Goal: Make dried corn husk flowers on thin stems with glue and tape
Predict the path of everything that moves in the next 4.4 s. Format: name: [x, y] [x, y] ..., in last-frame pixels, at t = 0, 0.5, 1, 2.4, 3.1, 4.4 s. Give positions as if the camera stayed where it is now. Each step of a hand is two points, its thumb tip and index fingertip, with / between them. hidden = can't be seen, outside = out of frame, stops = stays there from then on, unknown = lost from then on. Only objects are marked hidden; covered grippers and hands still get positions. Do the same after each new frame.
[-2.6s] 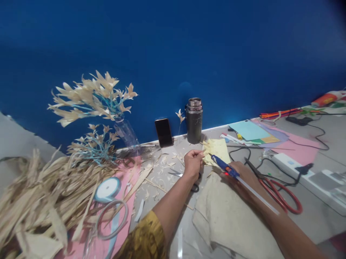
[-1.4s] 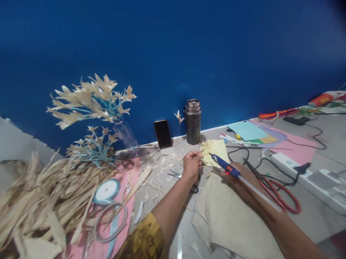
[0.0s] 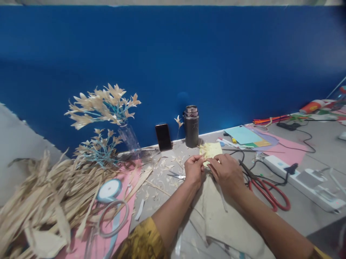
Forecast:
left hand: [207, 156]/[203, 158] [208, 158]/[203, 161] [203, 166]/[199, 169] [203, 165]/[202, 166] [204, 166]/[205, 168] [205, 166]/[203, 170]
right hand: [209, 162]/[209, 163] [216, 153]/[215, 159] [204, 159]/[203, 162] [206, 166]/[208, 168] [205, 166]/[206, 169] [205, 167]/[205, 168]

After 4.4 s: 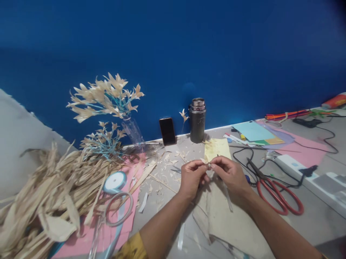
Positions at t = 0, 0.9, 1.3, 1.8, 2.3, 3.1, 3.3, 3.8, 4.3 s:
small corn husk flower on a thin stem: [209, 165] [210, 164] [209, 164] [208, 165] [208, 165] [212, 167] [213, 168] [217, 172] [218, 174]
left hand: [211, 164]/[208, 168] [210, 166]/[214, 175] [215, 166]/[211, 167] [212, 166]/[206, 166] [212, 165]/[207, 167] [215, 168]/[211, 170] [215, 169]/[212, 172] [213, 172]/[218, 175] [213, 173]/[217, 174]
right hand: [211, 165]/[210, 166] [211, 163]/[214, 171] [211, 164]/[213, 171] [210, 165]/[211, 172] [208, 165]/[210, 168] [213, 167]/[212, 167] [214, 167]/[212, 169] [216, 168]/[219, 173] [217, 169]/[220, 174]

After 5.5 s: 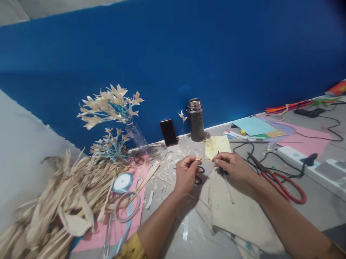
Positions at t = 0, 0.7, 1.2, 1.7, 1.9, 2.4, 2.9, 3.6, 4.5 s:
blue hot glue gun: [224, 167] [224, 167] [224, 167] [224, 167] [224, 167] [224, 167] [224, 167] [221, 165] [228, 157]
small corn husk flower on a thin stem: [198, 158] [157, 172] [159, 174] [167, 172] [178, 172] [177, 166] [177, 172] [177, 159] [206, 147]
small corn husk petal: hidden hidden [177, 160] [181, 169] [185, 173] [184, 170] [183, 171] hidden hidden
left hand: [199, 160]/[199, 162] [159, 173]/[161, 175] [161, 175]/[161, 178] [170, 170]/[169, 175] [180, 166]/[178, 172] [179, 163]/[176, 168] [177, 167]/[176, 170] [181, 159]/[179, 161] [209, 151]/[208, 152]
right hand: [214, 160]/[213, 165] [190, 156]/[190, 159] [176, 160]/[178, 157] [178, 169]/[179, 171] [186, 171]/[181, 174] [184, 170]/[188, 176] [185, 170]/[188, 173] [219, 161]/[217, 162] [232, 162]/[229, 159]

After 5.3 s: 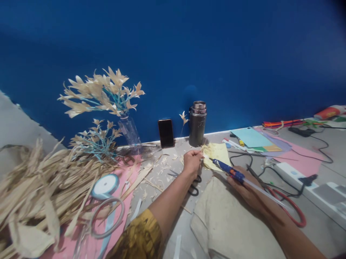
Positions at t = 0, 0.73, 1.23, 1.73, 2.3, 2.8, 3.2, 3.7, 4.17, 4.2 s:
small corn husk flower on a thin stem: [203, 153] [203, 153] [204, 153] [204, 153] [204, 151] [216, 159] [217, 161] [217, 160] [216, 157] [216, 157]
small corn husk petal: hidden hidden hidden hidden hidden [219, 160] [219, 162] [226, 148] [225, 152] [225, 151]
right hand: [228, 176]/[229, 178] [227, 176]/[229, 180] [228, 175]/[229, 179] [229, 174]/[231, 179] [229, 174]/[229, 176] [221, 159]/[225, 166] [218, 164]/[224, 169] [227, 147]/[226, 152] stops

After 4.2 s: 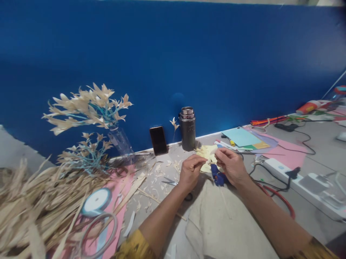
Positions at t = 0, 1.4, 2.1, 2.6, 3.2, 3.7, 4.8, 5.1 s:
small corn husk flower on a thin stem: [207, 160] [209, 162] [209, 163] [207, 166] [199, 188] [204, 184] [196, 175] [192, 175]
small corn husk petal: [214, 154] [216, 155] [212, 163] [211, 161] [209, 161] [210, 160] [208, 163] [206, 167]
left hand: [206, 162]/[209, 163] [211, 162]/[207, 160] [209, 163]/[205, 165] [207, 159]/[203, 163] [194, 186]/[195, 190] [202, 186]/[205, 187] [196, 174]/[192, 172] [193, 173]/[190, 170]
right hand: [215, 151]/[215, 155] [218, 154]/[217, 157] [212, 158]/[212, 161] [212, 158]/[212, 161] [210, 160]/[211, 163] [211, 159]/[213, 163] [210, 163]/[211, 164] [207, 166]/[209, 168]

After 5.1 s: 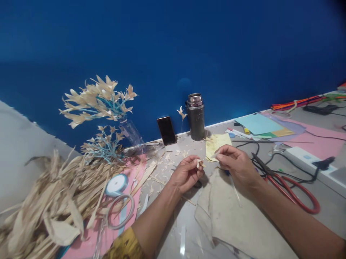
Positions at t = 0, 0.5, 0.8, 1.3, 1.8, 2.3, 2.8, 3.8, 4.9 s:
small corn husk petal: [215, 156] [207, 159] [207, 160] [206, 161] [206, 161] [206, 162] [206, 161] [207, 162] [205, 164]
left hand: [201, 162]/[198, 159] [204, 164]/[198, 163] [204, 163]/[199, 164] [204, 163]/[198, 164] [204, 163]/[200, 159] [206, 164]/[203, 164] stops
right hand: [215, 155]/[218, 157] [209, 158]/[211, 160] [208, 159]/[210, 161] [206, 160]/[208, 162] [205, 160]/[208, 164] [204, 161]/[207, 164] [205, 161]/[207, 162] [210, 161]/[212, 166] [207, 165]/[205, 168]

